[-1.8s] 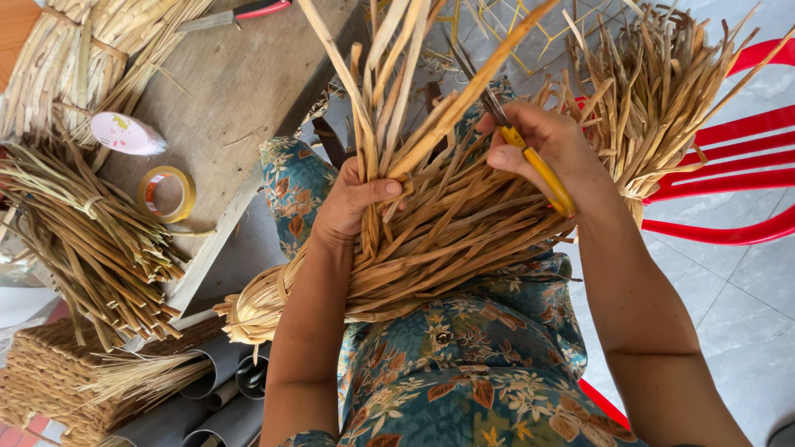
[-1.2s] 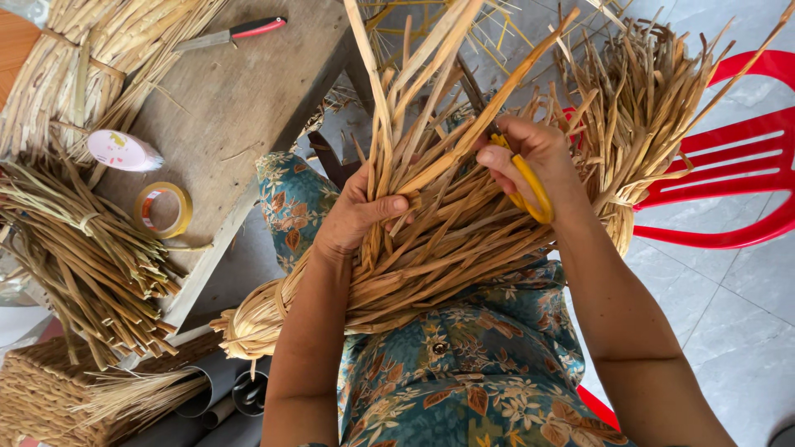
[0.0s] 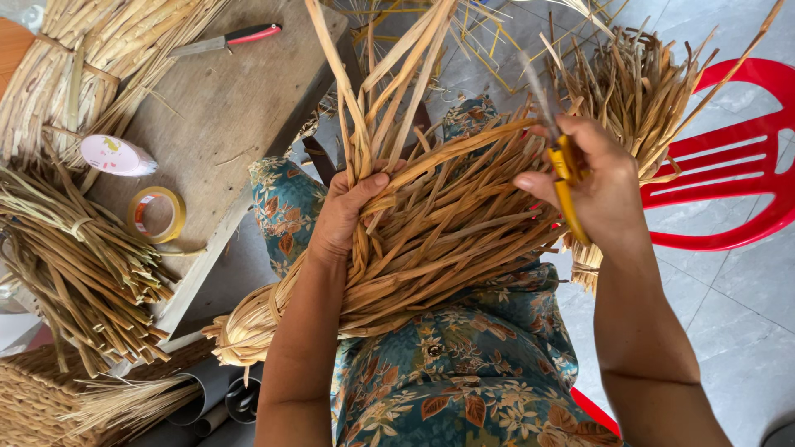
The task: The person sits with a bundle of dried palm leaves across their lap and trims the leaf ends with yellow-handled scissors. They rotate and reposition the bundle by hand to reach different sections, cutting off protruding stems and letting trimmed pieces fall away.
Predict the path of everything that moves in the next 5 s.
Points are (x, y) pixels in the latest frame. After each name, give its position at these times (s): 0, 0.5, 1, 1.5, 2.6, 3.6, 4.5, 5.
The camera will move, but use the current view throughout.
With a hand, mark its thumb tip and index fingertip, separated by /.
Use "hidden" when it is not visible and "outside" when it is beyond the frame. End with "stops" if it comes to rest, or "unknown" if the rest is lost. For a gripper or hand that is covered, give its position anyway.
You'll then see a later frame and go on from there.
yellow-handled scissors: (558, 151) (523, 129) (566, 114) (549, 79) (533, 126) (536, 127) (535, 126) (619, 71)
left hand: (385, 177)/(397, 166) (393, 184)/(403, 171) (400, 184)/(408, 171) (410, 193)/(421, 182) (408, 178)/(417, 166) (414, 183)/(424, 171) (417, 188)/(426, 175) (410, 179)/(417, 169)
right hand: (520, 185)/(545, 132) (487, 155)/(511, 117) (530, 134)/(539, 102) (514, 88)/(524, 88) (493, 148)/(511, 125) (494, 167)/(526, 109) (496, 169)/(527, 109) (578, 81)/(586, 80)

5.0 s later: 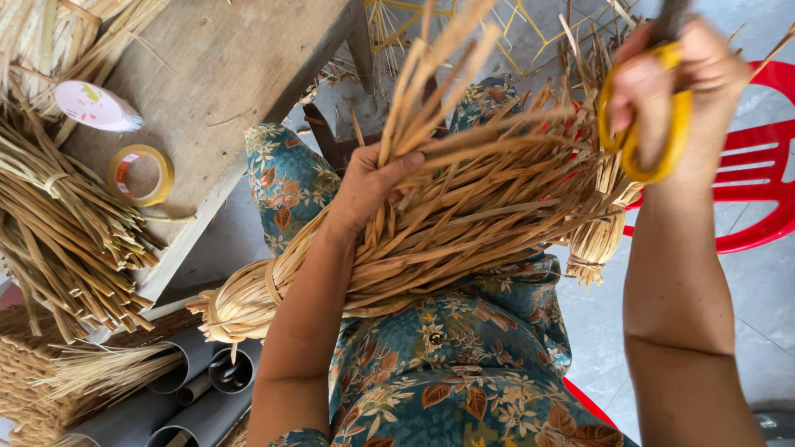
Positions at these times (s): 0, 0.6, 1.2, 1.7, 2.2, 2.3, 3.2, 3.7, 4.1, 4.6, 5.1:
yellow-handled scissors: (658, 62) (498, 215) (511, 191) (454, 229) (437, 195) (447, 182) (515, 184) (544, 147) (553, 116) (486, 203) (496, 209)
left hand: (417, 159)/(425, 149) (368, 146)/(370, 115) (347, 151)/(343, 131) (309, 158)/(325, 159) (363, 169)/(348, 132) (370, 172)/(357, 138) (344, 144)/(351, 126) (320, 159)/(329, 134) (327, 163)/(336, 139) (301, 160)/(316, 142) (310, 127)/(311, 120)
right hand: (614, 69)/(620, 69) (480, 241)/(498, 194) (492, 219)/(509, 174) (453, 256)/(443, 200) (433, 219)/(439, 172) (440, 205)/(449, 158) (505, 209)/(517, 163) (567, 168)/(520, 136) (576, 118)/(534, 108) (521, 213)/(464, 205) (512, 201)/(472, 214)

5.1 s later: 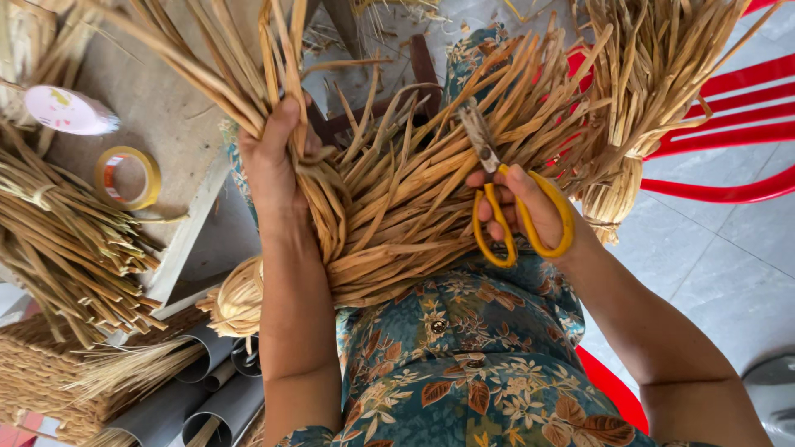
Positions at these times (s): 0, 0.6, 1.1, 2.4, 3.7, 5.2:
yellow-handled scissors: (498, 176) (500, 195) (515, 196) (536, 186) (549, 195) (509, 181)
left hand: (291, 107)/(292, 99) (439, 129)/(425, 84) (450, 156)/(449, 135) (399, 148)/(401, 95) (402, 133)/(399, 97) (409, 138)/(402, 148)
right hand: (515, 166)/(473, 183) (513, 196)/(480, 197) (529, 206)/(494, 195) (543, 195)/(515, 183) (522, 236)/(523, 167) (483, 228)/(490, 156)

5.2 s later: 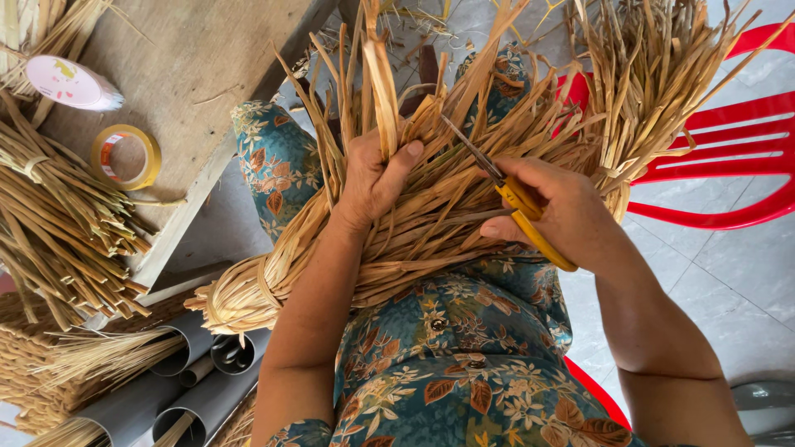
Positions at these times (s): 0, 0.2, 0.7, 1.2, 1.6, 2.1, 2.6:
yellow-handled scissors: (509, 190) (511, 183) (539, 169) (502, 181) (498, 179) (483, 170) (527, 172)
left hand: (416, 142)/(408, 151) (420, 149)/(415, 147) (408, 135)/(404, 154) (406, 128)/(404, 152) (401, 126)/(399, 153) (408, 128)/(409, 148) (419, 133)/(421, 134)
right hand: (482, 234)/(493, 165) (486, 234)/(504, 155) (497, 204)/(509, 151) (473, 216)/(499, 154) (467, 213)/(494, 149) (457, 206)/(486, 147) (492, 200)/(502, 149)

